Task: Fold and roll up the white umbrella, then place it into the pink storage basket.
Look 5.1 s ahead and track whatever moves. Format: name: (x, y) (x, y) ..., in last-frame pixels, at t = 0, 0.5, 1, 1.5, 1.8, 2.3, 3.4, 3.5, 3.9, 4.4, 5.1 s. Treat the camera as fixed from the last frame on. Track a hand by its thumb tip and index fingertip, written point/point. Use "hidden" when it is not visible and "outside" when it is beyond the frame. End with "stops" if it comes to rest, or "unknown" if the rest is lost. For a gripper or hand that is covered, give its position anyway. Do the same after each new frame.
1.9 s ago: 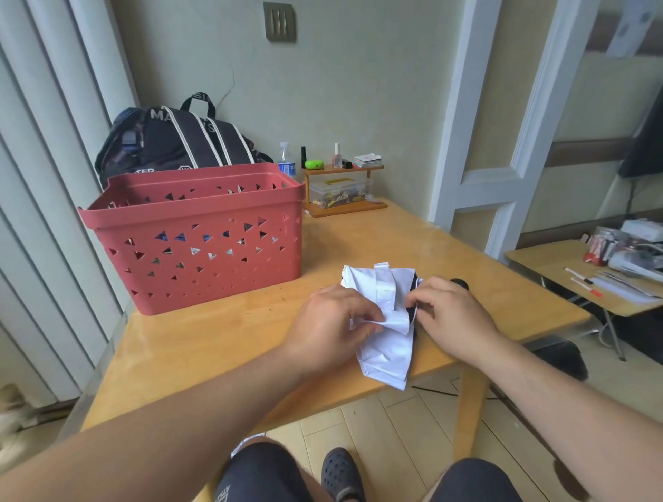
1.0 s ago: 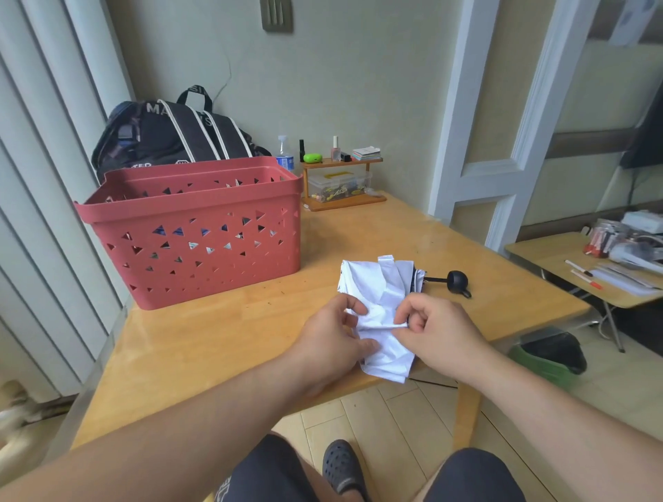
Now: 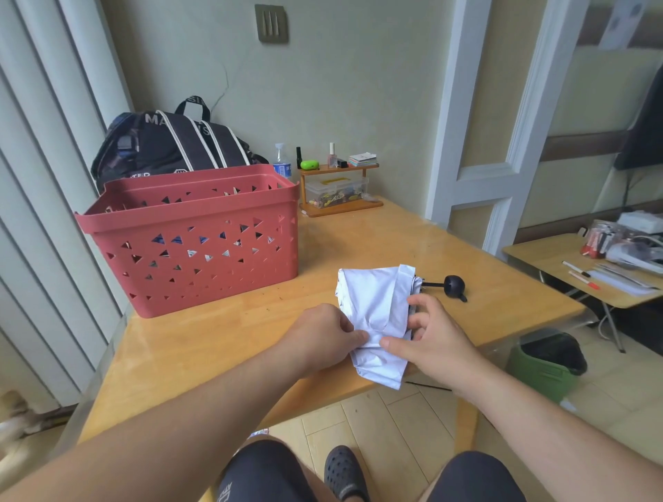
white folding umbrella: (377, 306) (376, 304) (376, 305) (375, 313) (375, 318) (374, 315) (381, 312) (381, 312) (386, 306) (384, 305) (331, 262)
left hand: (365, 331)/(345, 347) (365, 352)/(371, 340) (369, 371)/(381, 359) (375, 393)/(379, 396) (374, 403)/(379, 402) (377, 305)/(372, 272) (375, 315)/(378, 282) (375, 316)/(378, 282) (378, 313)/(364, 293) (378, 316)/(356, 297) (300, 282)/(294, 250)
right hand: (378, 342)/(399, 306) (395, 330)/(397, 307) (414, 277)/(400, 257) (375, 293)/(380, 266) (377, 307)/(381, 269) (374, 309)/(387, 267) (411, 304)/(401, 292) (411, 299)/(405, 294) (416, 285)/(402, 284) (380, 301)/(383, 285) (412, 261)/(408, 242)

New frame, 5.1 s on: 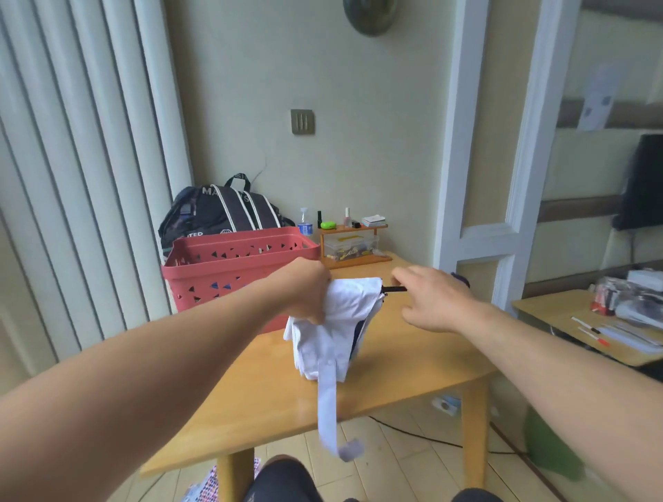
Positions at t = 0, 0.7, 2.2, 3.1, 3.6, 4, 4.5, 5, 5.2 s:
white folding umbrella: (344, 305) (347, 308) (358, 326) (352, 310) (351, 312) (348, 292) (354, 290) (350, 298) (349, 297)
left hand: (321, 319)/(318, 296) (337, 310)/(330, 293) (343, 332)/(330, 312) (330, 320)/(325, 305) (333, 321)/(330, 297) (328, 303)/(325, 291) (338, 318)/(329, 300) (328, 309)/(332, 285) (327, 306)/(323, 283)
right hand: (405, 306)/(401, 292) (351, 294)/(358, 269) (387, 333)/(392, 322) (377, 312)/(378, 305) (379, 324)/(386, 317) (339, 316)/(360, 278) (353, 304)/(381, 275) (364, 303)/(382, 295) (363, 310)/(383, 304)

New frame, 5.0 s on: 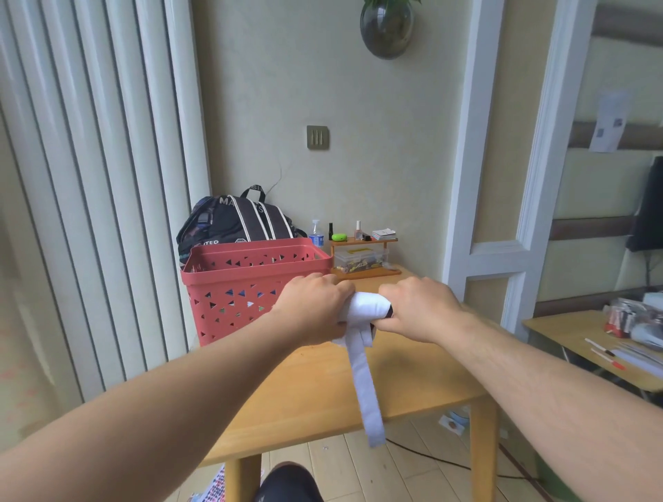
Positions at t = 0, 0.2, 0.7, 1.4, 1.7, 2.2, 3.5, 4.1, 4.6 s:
left hand: (341, 319)/(345, 295) (339, 315)/(336, 293) (329, 314)/(330, 307) (358, 349)/(359, 298) (356, 337)/(349, 305) (349, 328)/(335, 311) (340, 313)/(340, 299) (356, 342)/(338, 327) (330, 309)/(337, 300)
right hand: (376, 314)/(394, 306) (375, 321)/(395, 316) (351, 323)/(347, 291) (377, 324)/(390, 314) (385, 332)/(399, 325) (367, 324)/(367, 298) (377, 335)/(386, 325) (359, 325)/(370, 307) (376, 331)/(381, 323)

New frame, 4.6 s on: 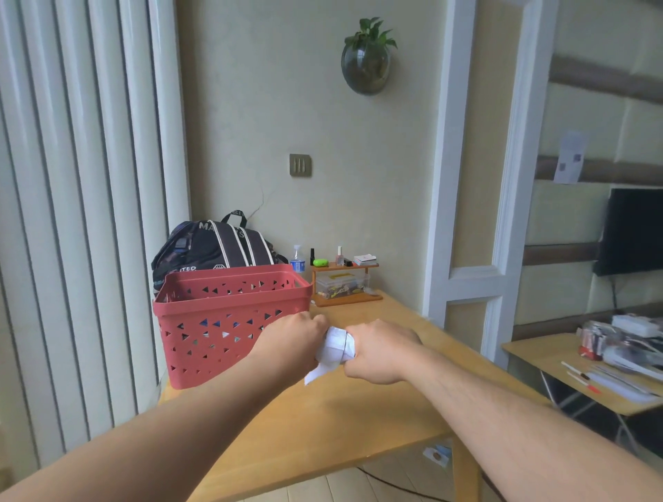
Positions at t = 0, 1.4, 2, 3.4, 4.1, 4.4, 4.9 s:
white folding umbrella: (337, 346) (350, 325) (345, 324) (317, 338) (352, 335) (349, 337) (341, 343)
left hand: (307, 341)/(314, 331) (342, 353)/(350, 374) (327, 356)/(322, 374) (317, 344)/(301, 347) (313, 354)/(316, 364) (314, 337)/(322, 337) (322, 332)/(316, 334)
right hand: (353, 365)/(358, 356) (355, 345)/(373, 337) (338, 348)/(361, 338) (327, 346)/(328, 325) (364, 317)/(353, 342) (365, 318)/(341, 360) (356, 324)/(324, 359)

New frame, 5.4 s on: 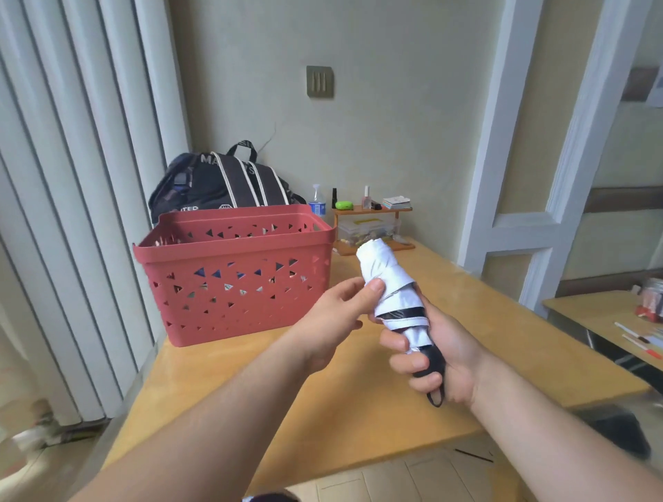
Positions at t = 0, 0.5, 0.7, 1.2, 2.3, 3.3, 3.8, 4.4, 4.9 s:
white folding umbrella: (398, 301) (400, 259) (402, 270) (398, 275) (419, 264) (429, 259) (419, 259) stops
left hand: (382, 281)/(386, 290) (402, 242)/(400, 246) (410, 249)/(400, 242) (400, 243)/(389, 243) (405, 249)/(399, 249) (420, 268)/(417, 270) (404, 239)/(403, 238) (399, 248)/(408, 246) (411, 247)/(407, 248)
right hand: (405, 285)/(372, 321) (411, 247)/(393, 276) (412, 260)/(393, 284) (405, 264)/(391, 287) (443, 256)/(410, 266) (438, 254)/(421, 266) (410, 269)/(413, 276) (411, 275)/(413, 273) (412, 275)/(419, 272)

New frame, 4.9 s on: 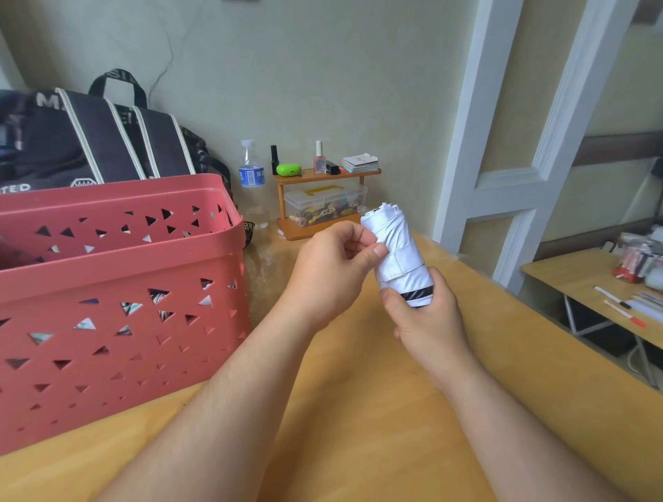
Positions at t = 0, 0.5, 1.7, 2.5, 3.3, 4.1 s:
left hand: (381, 245)/(375, 248) (360, 241)/(362, 251) (359, 243)/(371, 235) (348, 218)/(349, 198) (364, 245)/(368, 243) (373, 245)/(372, 255)
right hand: (384, 291)/(395, 283) (383, 291)/(386, 281) (382, 302)/(386, 302) (411, 262)/(381, 285) (380, 302)/(378, 291) (376, 286)/(387, 273)

